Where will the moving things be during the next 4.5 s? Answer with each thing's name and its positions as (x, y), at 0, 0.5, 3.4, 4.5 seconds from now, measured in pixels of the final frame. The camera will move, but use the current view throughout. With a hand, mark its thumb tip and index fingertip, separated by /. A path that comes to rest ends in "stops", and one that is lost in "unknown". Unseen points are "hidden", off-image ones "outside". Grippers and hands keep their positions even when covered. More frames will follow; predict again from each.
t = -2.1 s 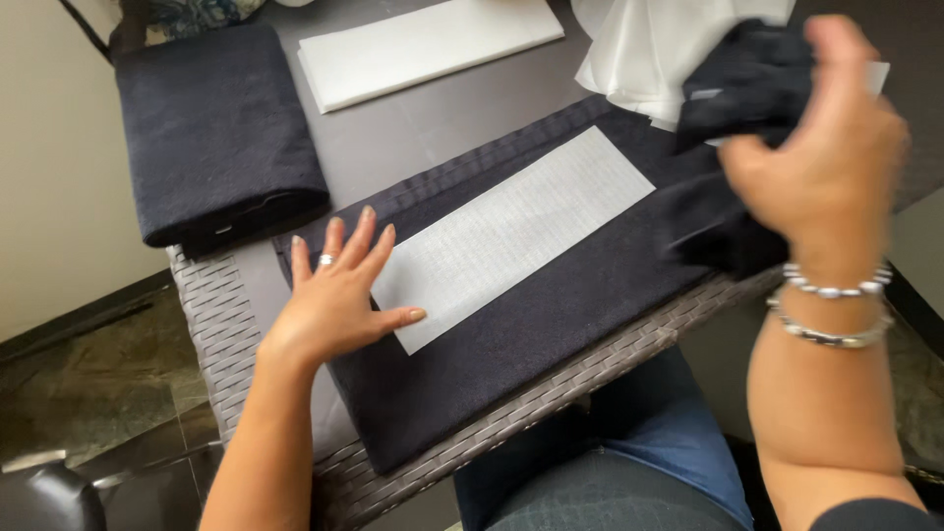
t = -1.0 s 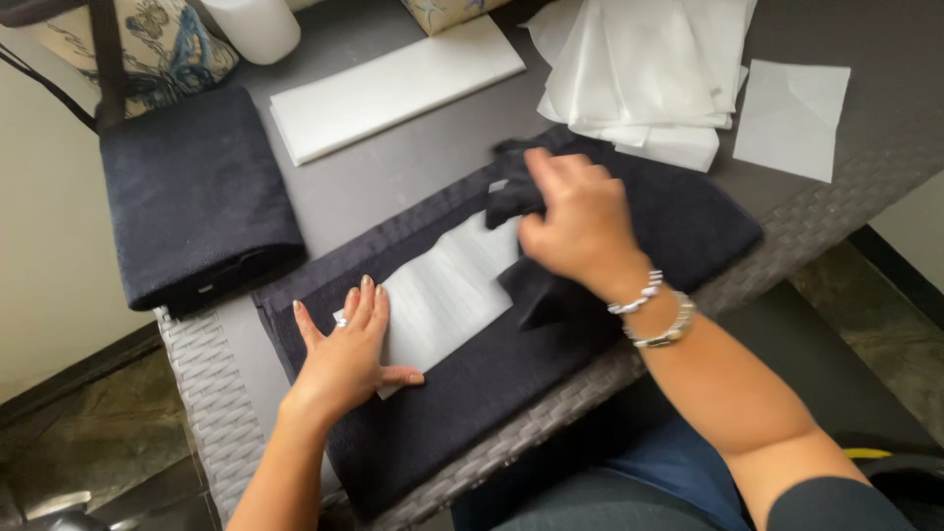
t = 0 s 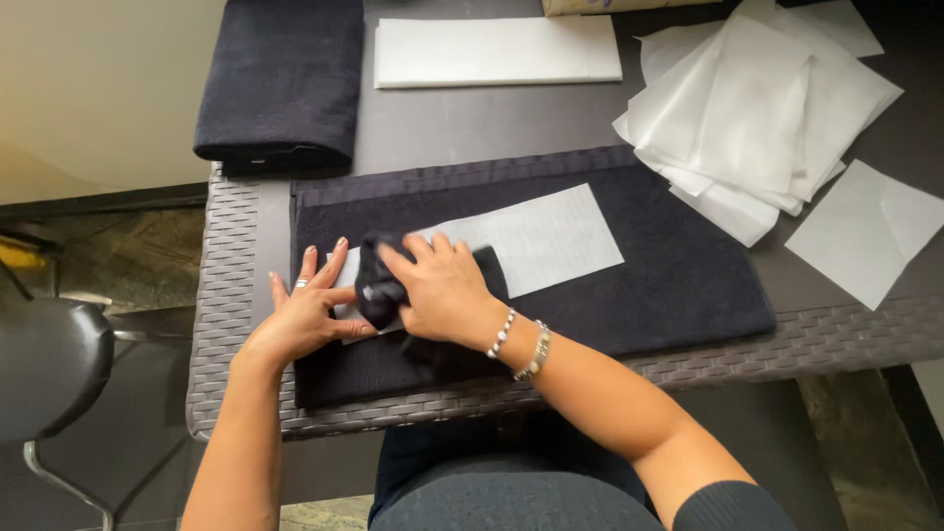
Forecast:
dark wiping cloth: (420, 292) (622, 214) (417, 278) (322, 201)
white rectangular strip: (494, 254) (458, 263) (484, 255) (484, 255)
left hand: (375, 336)/(375, 293) (373, 332)/(348, 252) (496, 277)/(478, 246) (367, 249)/(344, 182)
right hand: (408, 308)/(379, 248) (627, 194)/(662, 126) outside/(395, 381) (489, 285)/(480, 235)

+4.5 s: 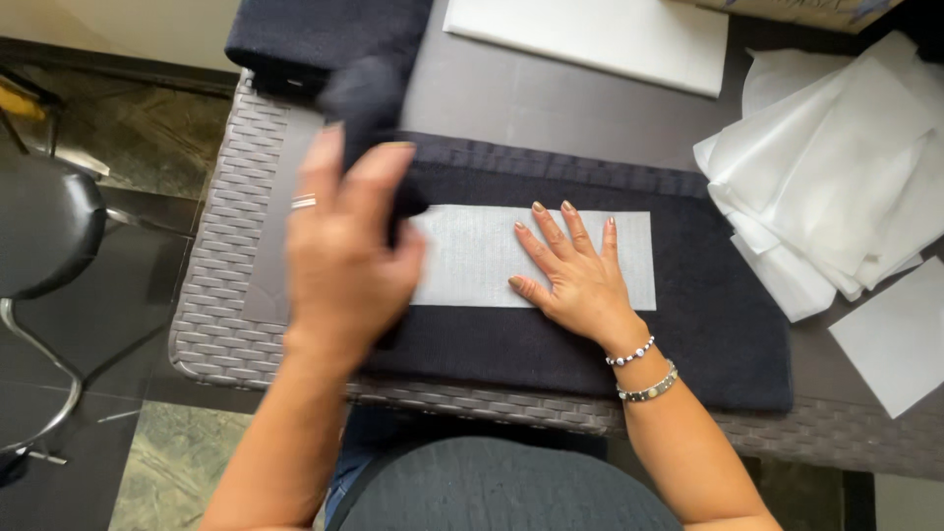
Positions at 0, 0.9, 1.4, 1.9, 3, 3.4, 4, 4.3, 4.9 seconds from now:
dark wiping cloth: (369, 162) (289, 181) (465, 281) (687, 334) (657, 317) stops
white rectangular strip: (513, 258) (513, 258) (513, 258) (508, 258) (617, 24) (605, 41) (595, 41) (598, 38) (598, 32)
left hand: (404, 225)/(399, 149) (317, 165)/(276, 157) (410, 233)/(411, 187) (391, 253)/(362, 221) outside outside outside outside (473, 4)/outside
right hand: (513, 284)/(517, 226) (522, 293)/(535, 229) (449, 302)/(435, 243) (680, 319)/(673, 276) (745, 66)/(760, 55) (739, 80)/(746, 77) (734, 77)/(749, 72) (748, 79)/(745, 68) (738, 66)/(747, 44)

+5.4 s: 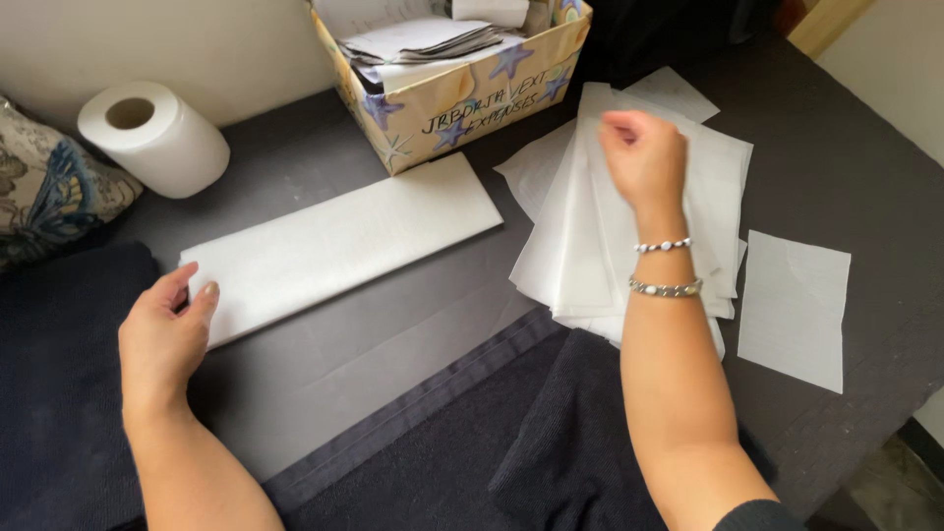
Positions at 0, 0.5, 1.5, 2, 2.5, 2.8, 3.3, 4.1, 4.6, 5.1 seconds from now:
dark wiping cloth: (575, 435) (575, 435) (575, 435) (575, 435) (575, 435) (620, 425) (737, 476) (512, 408) (458, 484) (528, 416)
white rectangular strip: (637, 229) (632, 224) (588, 365) outside (413, 500) outside outside stops
left hand: (211, 290)/(195, 269) (214, 287)/(195, 267) (631, 389)/(608, 309) outside outside/(262, 474) (510, 493)/(491, 416) (542, 486)/(497, 408) (358, 525)/(317, 466) outside/(301, 479) outside/(310, 499)
right hand: (604, 131)/(605, 117) (602, 153)/(601, 162) unknown

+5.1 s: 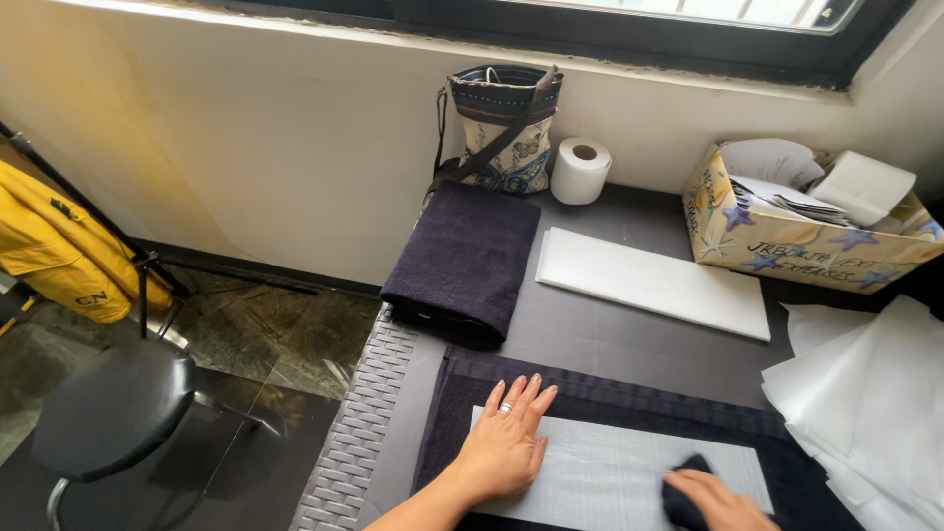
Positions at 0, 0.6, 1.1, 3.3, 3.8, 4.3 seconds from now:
dark wiping cloth: (693, 494) (642, 506) (783, 506) (631, 471) (624, 467) (617, 451)
left hand: (546, 441)/(552, 390) (543, 438)/(552, 388) (544, 433)/(554, 386) outside/(683, 478) (661, 498)/(663, 456) (676, 518)/(663, 451)
right hand: outside/(666, 475) outside/(604, 485) (758, 514)/(777, 453) unknown

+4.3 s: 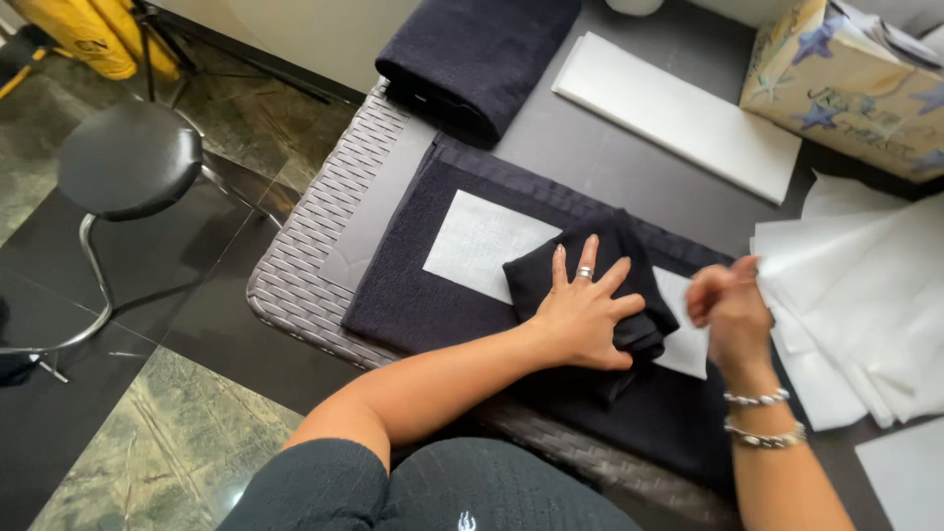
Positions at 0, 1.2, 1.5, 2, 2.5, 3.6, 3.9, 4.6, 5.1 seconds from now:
dark wiping cloth: (590, 292) (651, 291) (525, 233) (587, 252) (506, 185) (436, 179) (416, 233) (432, 228) (612, 280)
left hand: (627, 364)/(637, 308) (652, 347)/(707, 282) (524, 239)/(553, 213) (586, 266)/(611, 243) (512, 216)/(543, 198) (450, 195)/(483, 171) (446, 227)/(466, 206) (460, 215)/(457, 167) (620, 289)/(650, 254)
right hand: (766, 266)/(698, 304) (661, 311)/(670, 325) (672, 295)/(687, 325) (673, 279)/(677, 306) (669, 285)/(674, 313) (662, 304)/(661, 322) (661, 306)/(660, 323) (661, 302)/(660, 319) (673, 298)/(671, 293)

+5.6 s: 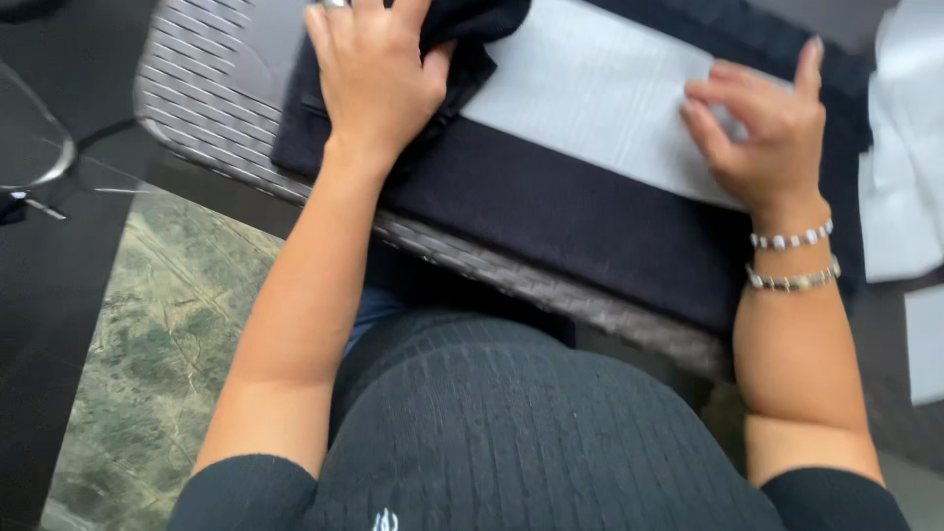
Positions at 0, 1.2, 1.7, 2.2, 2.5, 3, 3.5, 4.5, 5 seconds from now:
dark wiping cloth: (406, 59) (627, 28) (391, 58) (762, 144) outside (655, 77) (393, 55) outside outside
left hand: (442, 48)/outside (363, 30)/outside (400, 119)/(390, 120) (406, 82)/(426, 63) (407, 88)/(417, 78) (404, 83)/(422, 64) (404, 111)/(393, 113) (397, 99)/(407, 86) (391, 101)/(400, 86)
right hand: (691, 107)/(694, 100) (484, 159)/(606, 3) (410, 84)/(399, 5) (745, 170)/(789, 132) (521, 78)/(520, 4) (653, 109)/(674, 48) (456, 94)/(436, 28) (431, 7)/outside (428, 16)/outside

